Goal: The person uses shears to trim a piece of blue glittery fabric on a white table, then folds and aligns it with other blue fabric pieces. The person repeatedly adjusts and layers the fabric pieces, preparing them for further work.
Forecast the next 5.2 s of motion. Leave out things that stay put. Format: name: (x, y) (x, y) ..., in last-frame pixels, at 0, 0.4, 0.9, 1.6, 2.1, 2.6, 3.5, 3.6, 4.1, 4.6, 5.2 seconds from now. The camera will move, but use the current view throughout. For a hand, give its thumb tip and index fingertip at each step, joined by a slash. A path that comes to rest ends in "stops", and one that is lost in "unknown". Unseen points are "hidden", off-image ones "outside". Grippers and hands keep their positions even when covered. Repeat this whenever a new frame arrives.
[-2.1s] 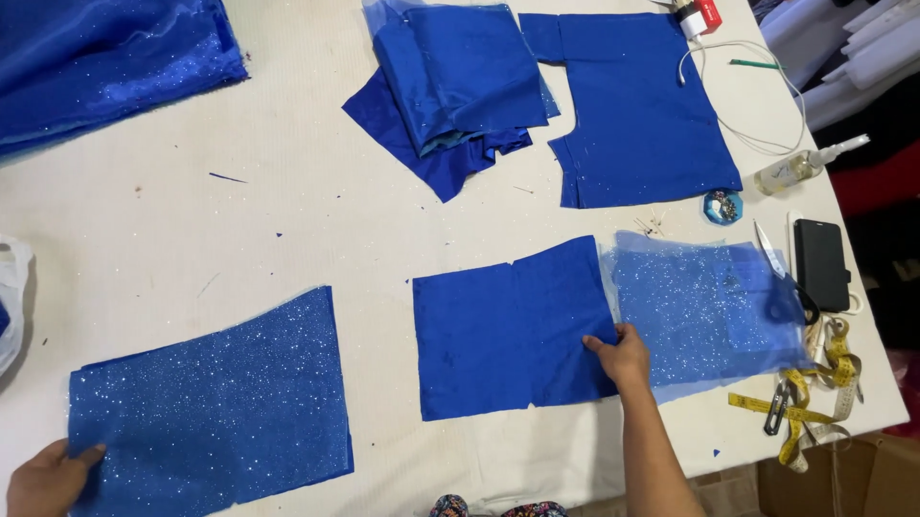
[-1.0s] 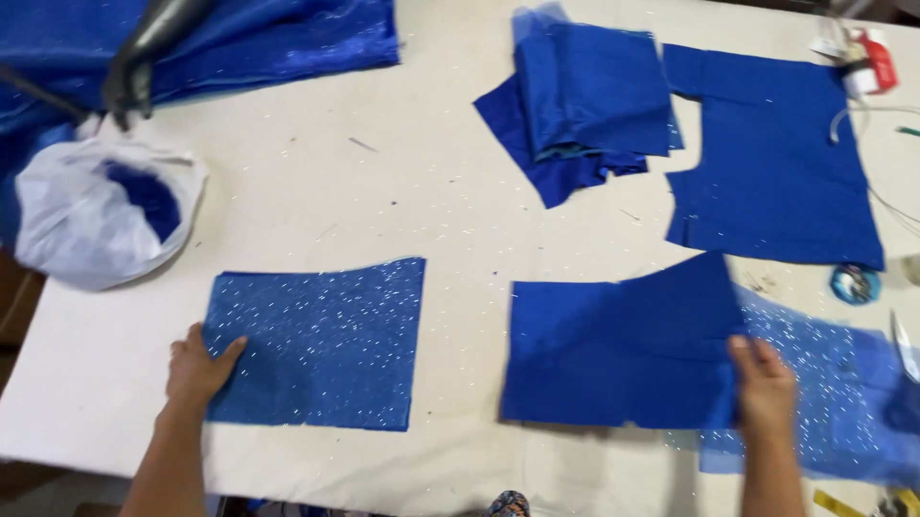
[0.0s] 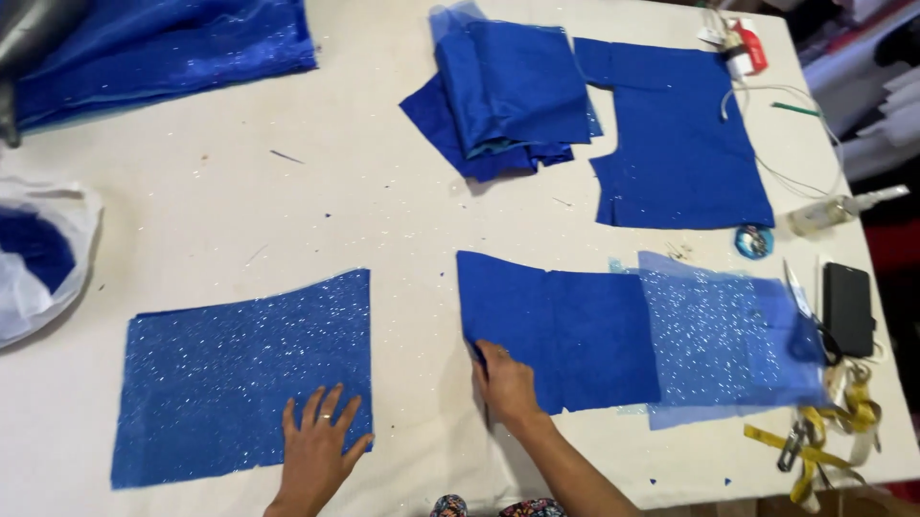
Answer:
light blue glitter tulle piece: (701, 339) (701, 339) (701, 339) (726, 341) (845, 308) (718, 229) (578, 348) (575, 349) stops
left hand: (372, 435)/(359, 397) (377, 439)/(361, 395) (468, 448)/(464, 412) (571, 440)/(568, 410) (603, 427)/(592, 402) (572, 328)/(623, 348) (503, 383)/(489, 376) (505, 363)/(484, 355) (486, 307)/(469, 277) (481, 312)/(447, 280) (477, 302)/(462, 284)
right hand: (478, 365)/(480, 342) (466, 379)/(472, 351) (670, 414)/(667, 405) (782, 357)/(795, 365) (884, 280)/(883, 275) (785, 162)/(784, 168) (647, 381)/(653, 381) (645, 367)/(651, 368) (643, 349)/(645, 353) (637, 316)/(642, 305) (635, 308)/(638, 288)

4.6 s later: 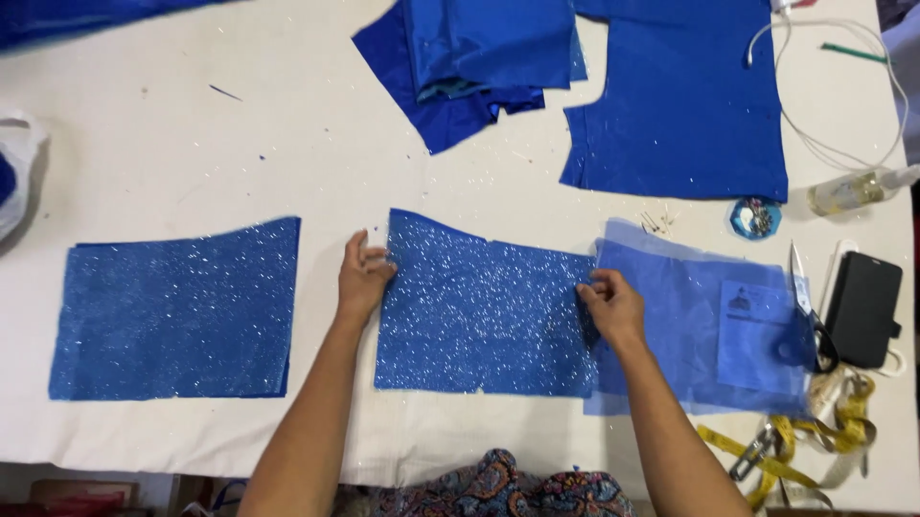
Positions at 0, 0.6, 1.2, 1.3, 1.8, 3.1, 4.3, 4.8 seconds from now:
sheer blue organza piece: (697, 327) (697, 327) (697, 327) (697, 327) (697, 327) (697, 327) (697, 327) (719, 347)
left hand: (394, 268)/(365, 231) (398, 257)/(383, 237) (389, 262)/(385, 238) (390, 277)/(376, 257) (399, 298)/(386, 296) (384, 320)/(377, 326) (585, 299)/(576, 273) (697, 311)/(710, 304)
right hand: (581, 290)/(592, 278) (581, 280)/(590, 258) (585, 280)/(598, 255) (589, 278)/(602, 256) (591, 279)/(606, 272) (584, 332)/(593, 334) (796, 378)/(820, 370) (701, 400)/(718, 383)

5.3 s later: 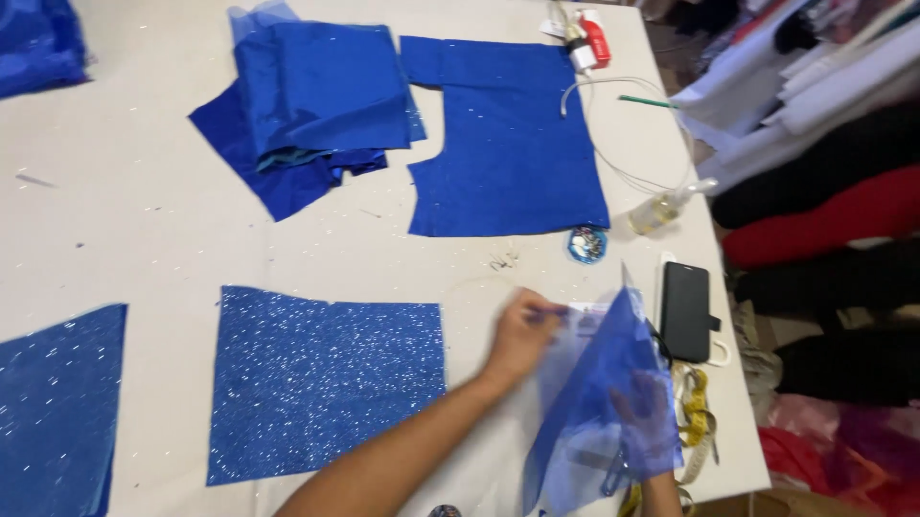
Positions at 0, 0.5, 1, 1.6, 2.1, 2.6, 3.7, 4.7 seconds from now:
sheer blue organza piece: (597, 395) (584, 359) (544, 364) (546, 365) (556, 395) (357, 416) (322, 382) (327, 383)
sheer blue organza piece: (558, 376) (507, 366) (532, 360) stops
left hand: (555, 319)/(546, 312) (487, 330)/(467, 293) (468, 334)/(456, 292) (496, 296)/(485, 286) (519, 455)/(516, 445) (260, 358)/(249, 355) (208, 404)/(214, 404) (215, 310)/(215, 311)
right hand: (608, 387)/(628, 369) (597, 388)/(571, 364) (605, 387)/(602, 374) (639, 346)/(663, 330) (611, 348)/(604, 335) (472, 342)/(475, 330) (414, 356)/(421, 347) (421, 349)/(424, 348)

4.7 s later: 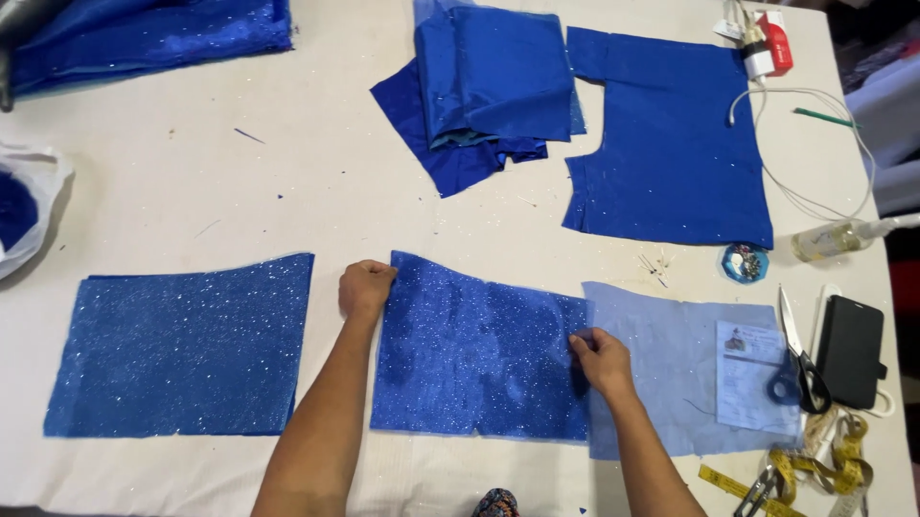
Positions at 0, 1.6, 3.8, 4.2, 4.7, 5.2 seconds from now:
sheer blue organza piece: (687, 373) (670, 373) (690, 392) (194, 353) (186, 396) (209, 393)
left hand: (395, 273)/(392, 273) (488, 364)/(463, 307) (463, 459)/(486, 412) (22, 351)/(121, 357) (63, 367)/(108, 363) (127, 370)/(106, 315)
right hand: (572, 340)/(571, 339) (740, 377)/(753, 372) (630, 365)/(685, 312) (154, 438)/(116, 397) (291, 415)/(300, 405) (327, 403)/(334, 412)

